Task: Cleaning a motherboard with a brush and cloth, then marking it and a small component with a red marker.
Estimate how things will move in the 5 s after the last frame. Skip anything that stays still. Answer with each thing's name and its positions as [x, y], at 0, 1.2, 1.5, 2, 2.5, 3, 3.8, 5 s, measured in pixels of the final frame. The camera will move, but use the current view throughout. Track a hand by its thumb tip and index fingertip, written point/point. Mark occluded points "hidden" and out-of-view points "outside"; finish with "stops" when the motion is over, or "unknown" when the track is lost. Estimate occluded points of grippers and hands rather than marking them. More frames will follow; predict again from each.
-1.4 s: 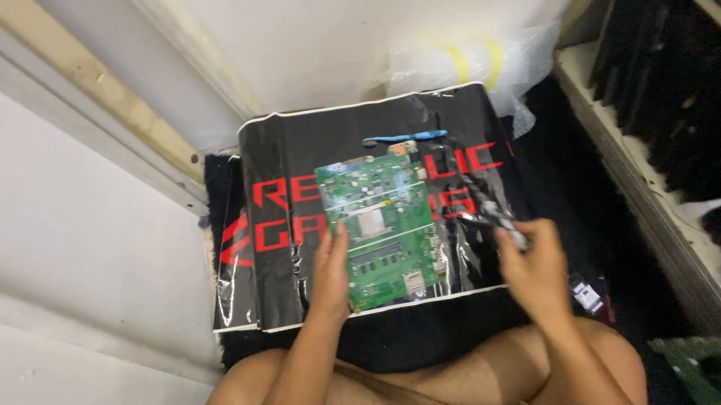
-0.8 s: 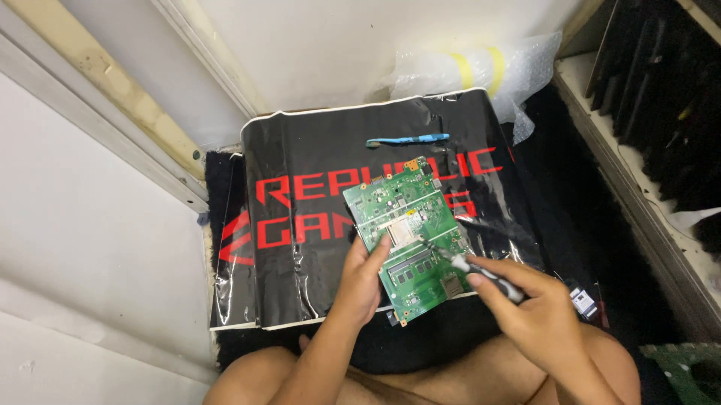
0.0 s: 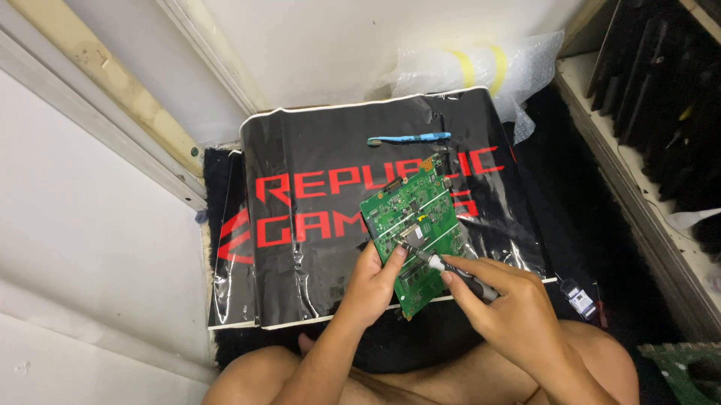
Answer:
green motherboard: [417, 237] [414, 233] [416, 234] [413, 237] [410, 237] [402, 225] [401, 239] [403, 231]
black and white screwdriver: [445, 267] [420, 230] [417, 227] [416, 229] [412, 230] [404, 220] hidden [385, 210]
left hand: [402, 251]/[409, 240] [400, 242]/[404, 224] [403, 246]/[409, 228] [403, 248]/[406, 227] [403, 250]/[406, 229] [396, 241]/[394, 223] [392, 240]/[385, 222] [391, 220]/[390, 208]
right hand: [450, 284]/[448, 262] [433, 238]/[431, 227] [428, 223]/[449, 232] [427, 232]/[439, 231] [430, 236]/[437, 233] [405, 215]/[451, 228] [394, 228]/[409, 217] [377, 219]/[372, 188]

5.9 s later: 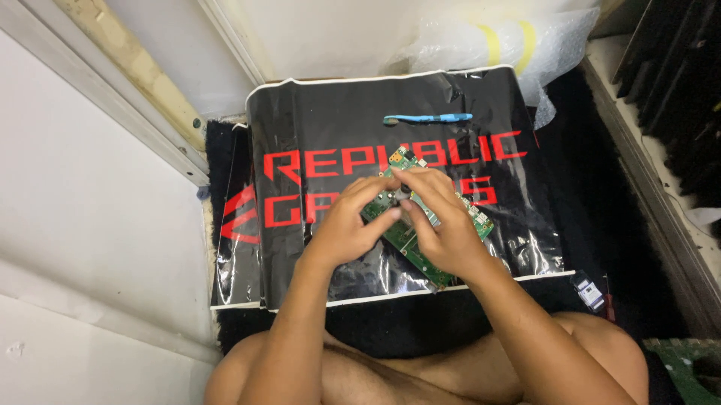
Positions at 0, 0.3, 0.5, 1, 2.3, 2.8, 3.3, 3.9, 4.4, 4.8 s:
black and white screwdriver: [402, 195] [399, 194] [401, 196] [414, 195] [467, 186] [464, 187] [447, 193] [446, 193] [447, 189] [444, 186]
left hand: [398, 212]/[400, 191] [404, 207]/[395, 197] [400, 207]/[399, 198] [367, 230]/[369, 214] [339, 259]/[336, 250] [340, 258]/[337, 247] [402, 215]/[418, 196] [435, 205]/[439, 196] [439, 200]/[451, 190] [438, 195]/[448, 194]
right hand: [403, 200]/[391, 172] [389, 201]/[393, 178] [396, 204]/[390, 172] [414, 196]/[420, 156] [476, 184]/[501, 148] [473, 184]/[493, 146] [434, 194]/[443, 171] [442, 198]/[440, 180] [436, 191]/[443, 171] [435, 188]/[442, 167]

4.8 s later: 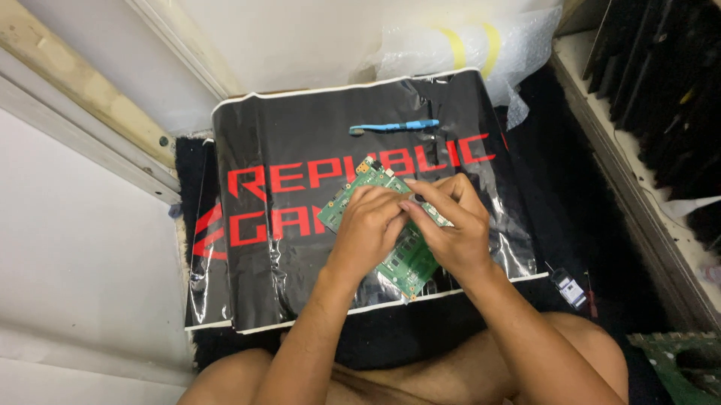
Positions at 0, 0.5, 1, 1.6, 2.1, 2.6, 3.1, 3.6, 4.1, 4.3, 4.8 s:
black and white screwdriver: [412, 200] [407, 203] [412, 206] [406, 208] [409, 205] [413, 205] [413, 204] [413, 209] [453, 207] [458, 217] [455, 219]
left hand: [409, 208]/[419, 207] [414, 212]/[400, 208] [412, 214]/[416, 201] [414, 220]/[409, 204] [421, 217]/[412, 202] [421, 223]/[421, 204] [411, 218]/[416, 201] [410, 223]/[413, 205] [368, 218]/[372, 209] [379, 227]/[385, 225] [327, 239]/[330, 247]
right hand: [404, 202]/[408, 181] [409, 211]/[402, 194] [415, 209]/[402, 187] [405, 217]/[408, 200] [407, 212]/[411, 196] [412, 212]/[412, 194] [412, 209]/[402, 184] [406, 218]/[402, 189] [467, 209]/[498, 171] [483, 213]/[515, 181] [477, 219]/[512, 184]

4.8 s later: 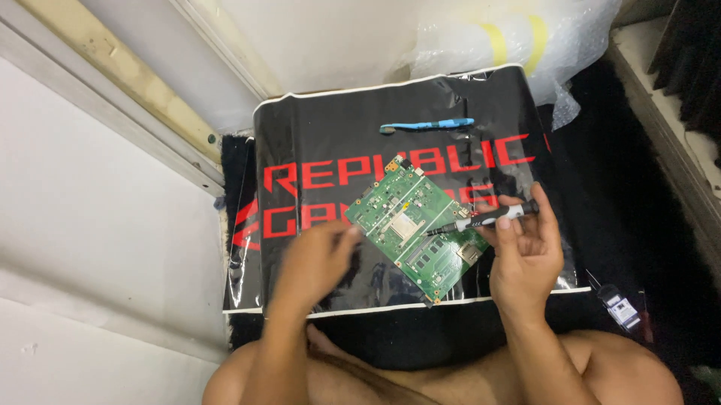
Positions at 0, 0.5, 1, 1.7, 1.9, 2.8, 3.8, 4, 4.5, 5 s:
black and white screwdriver: [481, 220] [442, 236] [440, 234] [417, 241] [398, 242] [393, 243] [398, 236] [400, 237] stops
left hand: [352, 234]/[355, 242] [323, 274]/[321, 268] [331, 259]/[323, 263] [367, 224]/[371, 223] [386, 242]/[397, 230] [404, 247]/[393, 239] [396, 249]/[401, 236] [403, 245]/[393, 237] [405, 244]/[395, 235] [404, 244]/[397, 233]
right hand: [504, 221]/[543, 186] [455, 244]/[480, 208] [455, 241]/[479, 203] [420, 246]/[421, 217] [400, 250]/[392, 230] [390, 249]/[382, 233] [397, 238]/[387, 217] [389, 247]/[390, 224] [387, 248]/[388, 226] [395, 246]/[396, 227]

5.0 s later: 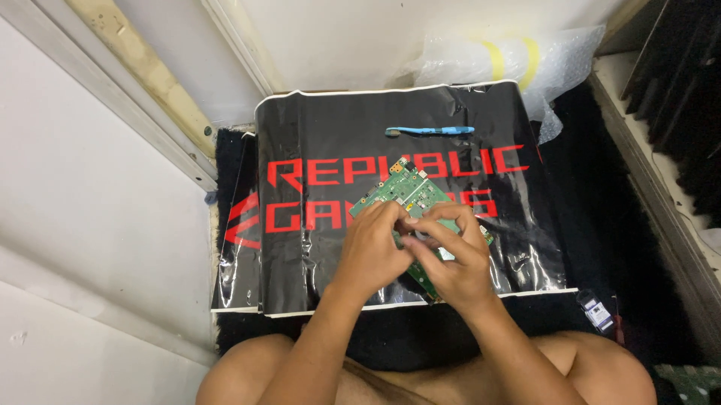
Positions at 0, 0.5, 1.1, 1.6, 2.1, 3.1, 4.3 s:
black and white screwdriver: [415, 234] [419, 230] [441, 228] [459, 209] [448, 187] [415, 186] [421, 184]
left hand: [412, 240]/[408, 228] [420, 250]/[418, 222] [375, 263]/[382, 238] [383, 252]/[382, 250] [323, 256]/[328, 249] [410, 205]/[416, 186] [425, 196]/[414, 190]
right hand: [406, 240]/[410, 220] [414, 235]/[411, 212] [447, 233]/[463, 194] [477, 211]/[508, 175] [465, 185]/[492, 150] [414, 190]/[410, 170] [408, 191]/[411, 164]

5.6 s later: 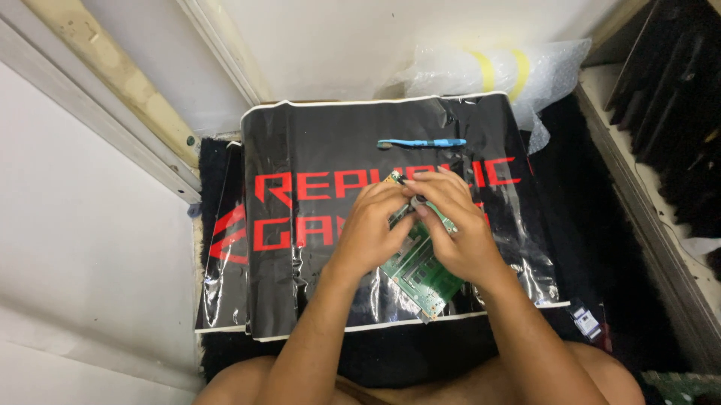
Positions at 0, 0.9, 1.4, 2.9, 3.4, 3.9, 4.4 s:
black and white screwdriver: [418, 201] [420, 203] [426, 199] [459, 242] [481, 233] [442, 255] [410, 243]
left hand: [416, 218]/[416, 208] [418, 214]/[416, 203] [423, 207]/[413, 199] [367, 251]/[374, 263] [314, 273]/[309, 275] [351, 256]/[363, 243] [358, 267]/[367, 237]
right hand: [415, 204]/[405, 182] [409, 211]/[411, 184] [413, 205]/[422, 180] [497, 235]/[516, 207] [521, 227]/[538, 200] [419, 261]/[426, 238] [396, 251]/[414, 239]

